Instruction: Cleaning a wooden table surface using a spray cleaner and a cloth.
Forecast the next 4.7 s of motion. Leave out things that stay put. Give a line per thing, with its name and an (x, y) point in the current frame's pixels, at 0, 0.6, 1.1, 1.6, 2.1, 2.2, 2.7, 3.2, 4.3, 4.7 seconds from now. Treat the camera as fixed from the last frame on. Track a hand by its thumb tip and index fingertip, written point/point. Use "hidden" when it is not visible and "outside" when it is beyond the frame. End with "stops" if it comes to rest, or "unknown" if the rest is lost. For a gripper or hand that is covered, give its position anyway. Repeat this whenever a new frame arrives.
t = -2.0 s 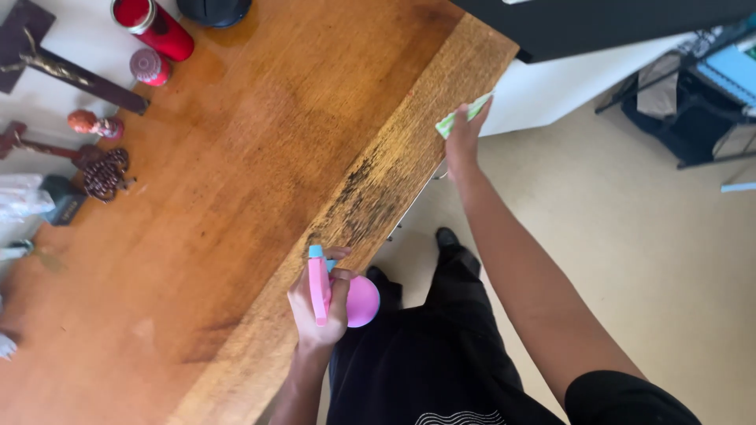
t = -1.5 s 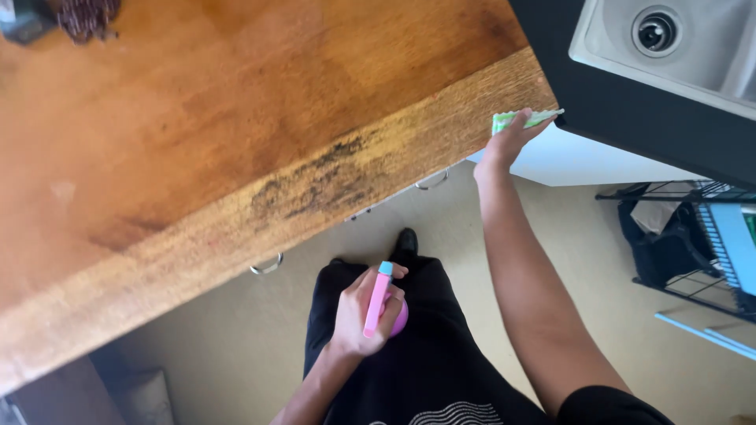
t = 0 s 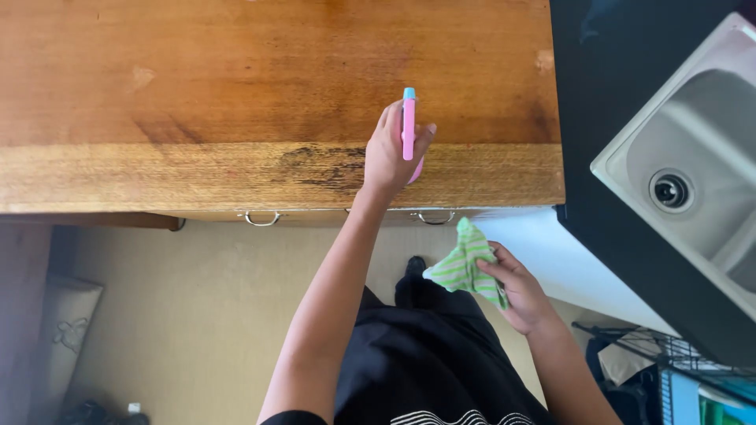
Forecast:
pink spray bottle with blue nozzle: (410, 142) (416, 136) (416, 136) (416, 136) (416, 136) (416, 136) (416, 136) (416, 136) (427, 259) (449, 197)
green and white striped cloth: (468, 266) (417, 237) (427, 210) (468, 226) (421, 224) (421, 228) (409, 231) (409, 244) (354, 258) (376, 205)
left hand: (433, 131)/(408, 100) (407, 235)/(415, 220) (438, 219)/(408, 190) (458, 237)/(424, 195) (421, 247)/(371, 219) (412, 249)/(392, 225) (380, 245)/(369, 219) (397, 250)/(399, 236) (348, 266)/(348, 253) (396, 203)/(367, 201)
right hand: (484, 260)/(475, 242) (445, 261)/(429, 245) (456, 230)/(450, 227) (487, 218)/(483, 216) (452, 215)/(451, 201) (441, 225)/(433, 210) (423, 204)/(417, 202) (430, 216)/(424, 201) (395, 246)/(399, 241) (442, 182)/(438, 162)

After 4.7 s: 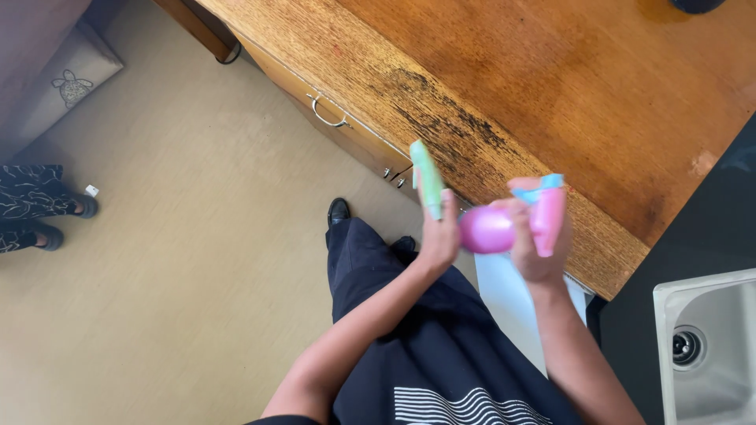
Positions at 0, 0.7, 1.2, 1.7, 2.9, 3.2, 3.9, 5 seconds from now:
pink spray bottle with blue nozzle: (508, 226) (537, 186) (514, 171) (433, 94) (374, 4) outside outside outside
green and white striped cloth: (426, 178) (420, 165) (293, 72) (291, 84) (222, 36) outside outside outside
left hand: (446, 191)/(419, 168) (448, 177)/(425, 155) (314, 78)/(293, 58) (313, 91)/(287, 65) (242, 31)/(213, 28) outside outside outside
right hand: (514, 207)/(523, 185) (553, 163)/(582, 141) (531, 152)/(566, 123) (445, 66)/(466, 45) outside outside outside outside

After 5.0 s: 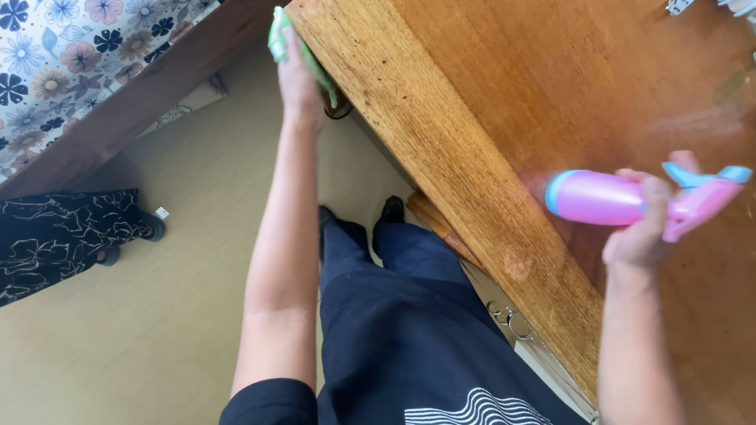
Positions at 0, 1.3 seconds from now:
pink spray bottle with blue nozzle: (632, 199) (409, 130)
green and white striped cloth: (295, 52) (287, 37)
right hand: (656, 193)/(698, 168) (414, 92)/(423, 65)

